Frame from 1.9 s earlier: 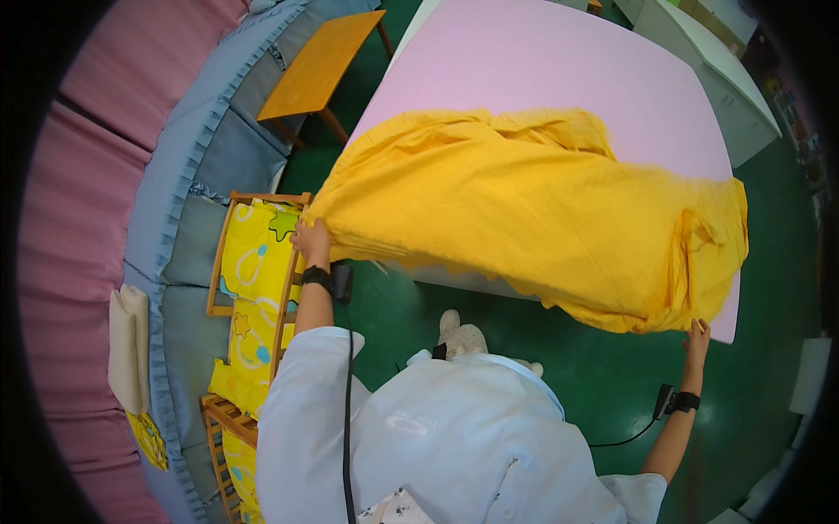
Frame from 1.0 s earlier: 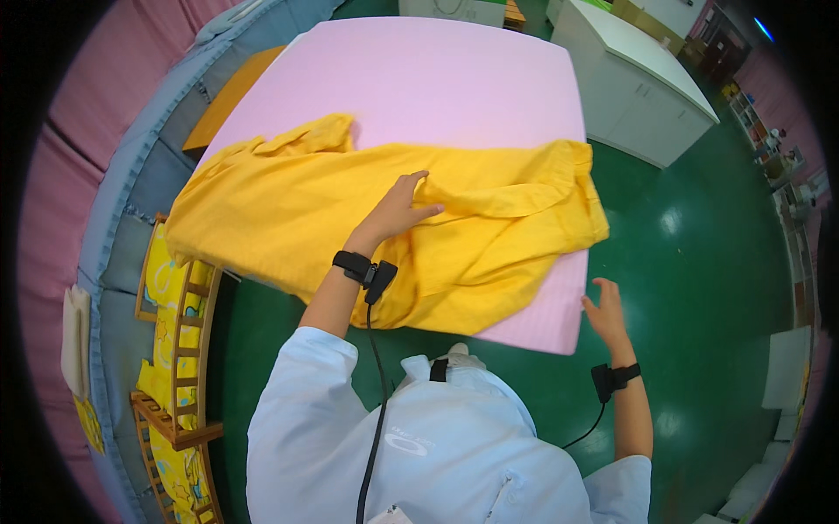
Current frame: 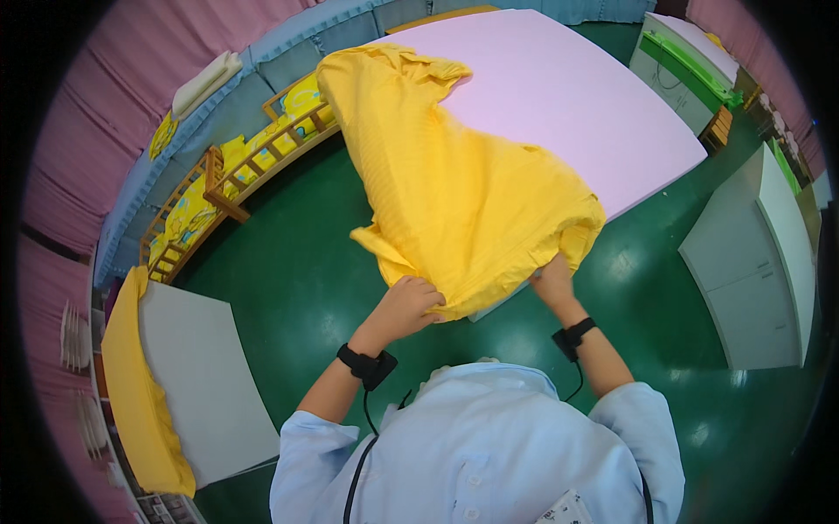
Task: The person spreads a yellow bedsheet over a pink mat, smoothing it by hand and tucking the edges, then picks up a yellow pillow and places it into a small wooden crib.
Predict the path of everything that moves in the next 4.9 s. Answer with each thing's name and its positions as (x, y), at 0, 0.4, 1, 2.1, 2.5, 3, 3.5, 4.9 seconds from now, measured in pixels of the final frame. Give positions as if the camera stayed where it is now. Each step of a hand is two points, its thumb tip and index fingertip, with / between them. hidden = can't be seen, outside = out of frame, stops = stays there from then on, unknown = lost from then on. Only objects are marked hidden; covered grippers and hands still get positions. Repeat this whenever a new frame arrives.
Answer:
yellow ruffled bedsheet: (452, 190) (467, 186) (558, 141) (533, 177) (567, 153) (599, 137) (666, 114) (651, 134)
left hand: (440, 310)/(437, 298) (418, 278)/(419, 278) (425, 294)/(391, 285) (529, 246)/(521, 238) (632, 155)/(623, 152) (621, 128)/(621, 121) (672, 108)/(671, 98) (686, 178)/(679, 186)
right hand: (540, 263)/(550, 246) (581, 236)/(593, 213) (703, 117)/(710, 116) (624, 158)/(630, 150) (652, 196)/(642, 188) (696, 174)/(691, 164) (736, 188)/(733, 184) (674, 140)/(669, 141)

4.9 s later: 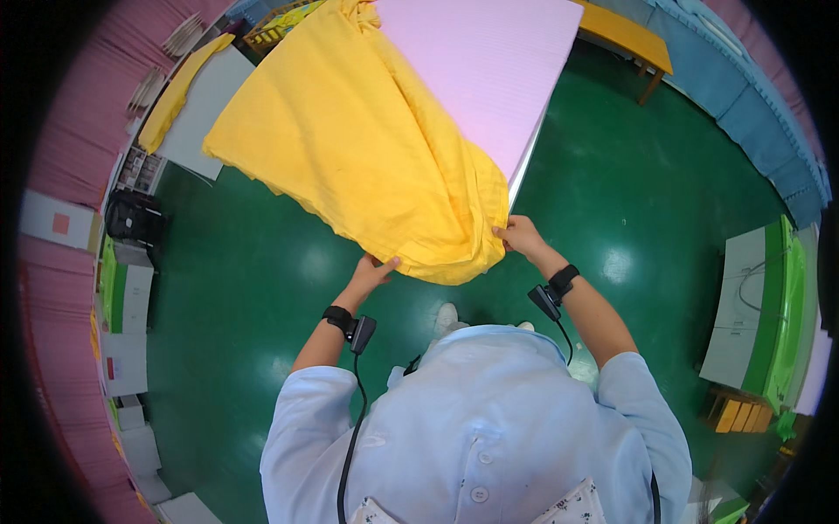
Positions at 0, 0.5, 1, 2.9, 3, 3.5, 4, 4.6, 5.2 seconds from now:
yellow ruffled bedsheet: (361, 151) (368, 157) (362, 164) (331, 125) (318, 113) (313, 94) (432, 38) (420, 28) outside
left hand: (397, 258)/(390, 254) (402, 283)/(406, 259) (366, 243)/(367, 228) (433, 112)/(405, 104) (412, 106)/(389, 103) (396, 105)/(388, 110) (549, 65)/(549, 67) (482, 26)/(474, 20) outside
right hand: (494, 234)/(496, 233) (524, 256)/(526, 251) (496, 273)/(489, 254) (633, 242)/(633, 240) (644, 241)/(644, 241) (653, 183)/(652, 184) (644, 95)/(642, 96) (622, 62)/(621, 63) (601, 26)/(600, 27)

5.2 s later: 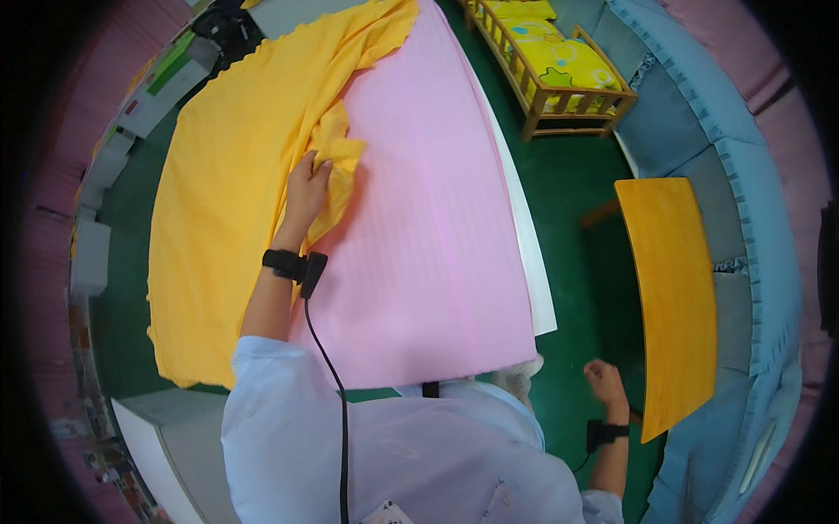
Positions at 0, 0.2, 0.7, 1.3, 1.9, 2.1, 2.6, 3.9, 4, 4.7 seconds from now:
yellow ruffled bedsheet: (243, 177) (290, 191) (396, 264) (385, 270) (389, 254) (392, 260) (397, 193) (372, 35) (371, 34) (369, 40)
left hand: (330, 166)/(328, 161) (371, 211)/(385, 193) (487, 382)/(484, 371) (435, 346)/(443, 355) (438, 347)/(440, 366) (422, 347)/(424, 368) (472, 232)/(455, 252) (417, 19)/(405, 23) (417, 19)/(404, 22) (410, 31)/(408, 31)
right hand: (589, 371)/(590, 368) (598, 330)/(598, 326) (569, 320)/(566, 294) (544, 321)/(544, 324) (638, 263)/(636, 266) (643, 234)/(642, 237) (615, 161)/(614, 163) (459, 3)/(458, 5) outside/(443, 2) (367, 21)/(368, 23)

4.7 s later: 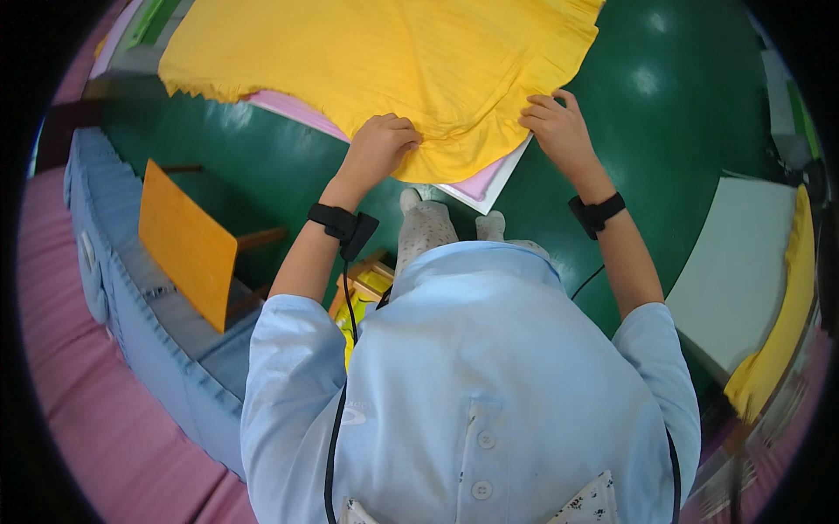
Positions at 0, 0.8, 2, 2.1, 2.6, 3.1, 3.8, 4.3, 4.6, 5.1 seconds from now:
yellow ruffled bedsheet: (393, 59) (443, 67) (445, 76) (447, 73) (441, 62) (436, 54) (437, 30) stops
left hand: (414, 145)/(416, 143) (451, 198)/(455, 194) (424, 188)/(417, 173) (424, 194)/(419, 181) (431, 204)/(427, 184) (411, 178)/(408, 167) (410, 140)/(379, 117) (536, 62)/(514, 33) unknown
right hand: (536, 124)/(523, 117) (581, 191)/(575, 187) (542, 203)/(538, 185) (540, 204)/(537, 188) (535, 207)/(535, 186) (545, 178)/(545, 159) (627, 167)/(626, 156) (676, 157)/(674, 150) (680, 128)/(678, 127) (695, 81)/(692, 82)

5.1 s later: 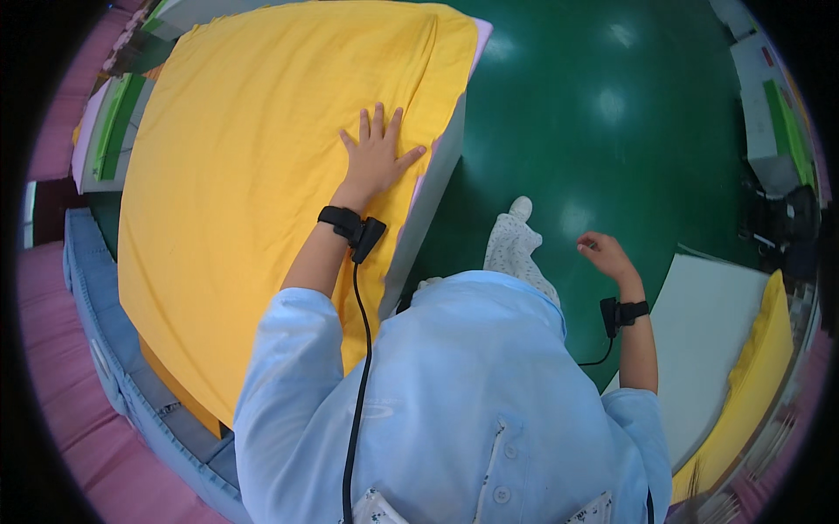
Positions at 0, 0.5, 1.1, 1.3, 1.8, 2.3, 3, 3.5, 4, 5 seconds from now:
yellow ruffled bedsheet: (269, 170) (282, 132) (291, 134) (288, 139) (301, 127) (310, 119) (301, 132) (300, 131) (296, 124) (304, 132)
left hand: (423, 150)/(399, 109) (457, 76)/(432, 57) (466, 70)/(462, 67) (473, 67)/(469, 66) (481, 77)/(477, 73) (458, 90)/(459, 94) (454, 95)/(443, 104) (472, 105)/(452, 120) (464, 90)/(446, 105) (466, 87)/(457, 95)
right hand: (582, 248)/(582, 243) (559, 93)/(558, 93) (425, 52)/(433, 62) (414, 69)/(419, 71) (442, 71)/(435, 79) (452, 60)/(442, 70) (462, 48)/(449, 55) (423, 44)/(415, 56) (437, 43)/(425, 59) (457, 59)/(447, 69)

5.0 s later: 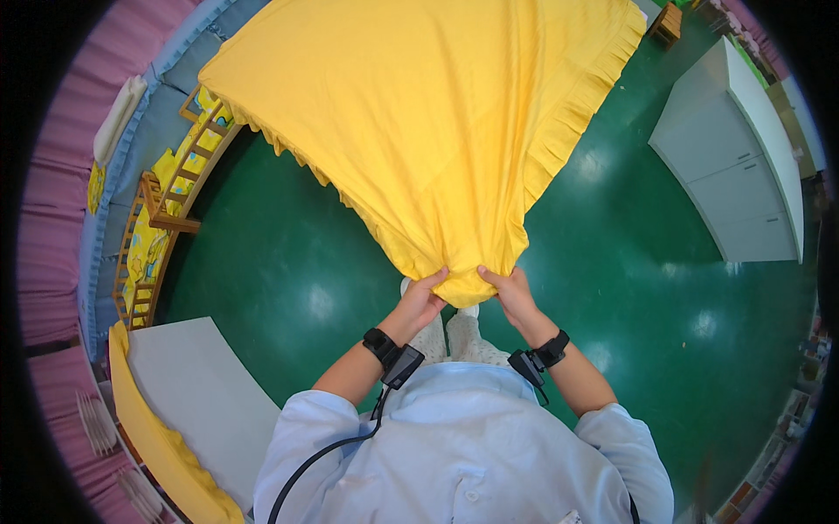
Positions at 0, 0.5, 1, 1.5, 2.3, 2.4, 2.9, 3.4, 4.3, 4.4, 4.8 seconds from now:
yellow ruffled bedsheet: (433, 105) (425, 112) (433, 109) (429, 101) (426, 112) (428, 105) (422, 72) (445, 70) outside outside outside
left hand: (443, 264)/(449, 257) (446, 265)/(454, 258) (429, 262)/(443, 250) (451, 269)/(448, 245) (434, 261)/(445, 241) (432, 260)/(446, 245) (402, 242)/(410, 228) (359, 255)/(343, 240) (601, 59)/(581, 36) (605, 57)/(586, 34) (638, 38)/(621, 16)
right hand: (482, 267)/(481, 257) (486, 265)/(485, 258) (470, 260)/(473, 238) (469, 252)/(478, 234) (489, 276)/(491, 258) (484, 270)/(489, 250) (533, 199)/(521, 186) (556, 200)/(560, 210) (684, 147)/(681, 149) (686, 141)/(683, 143) (675, 66)/(673, 68)

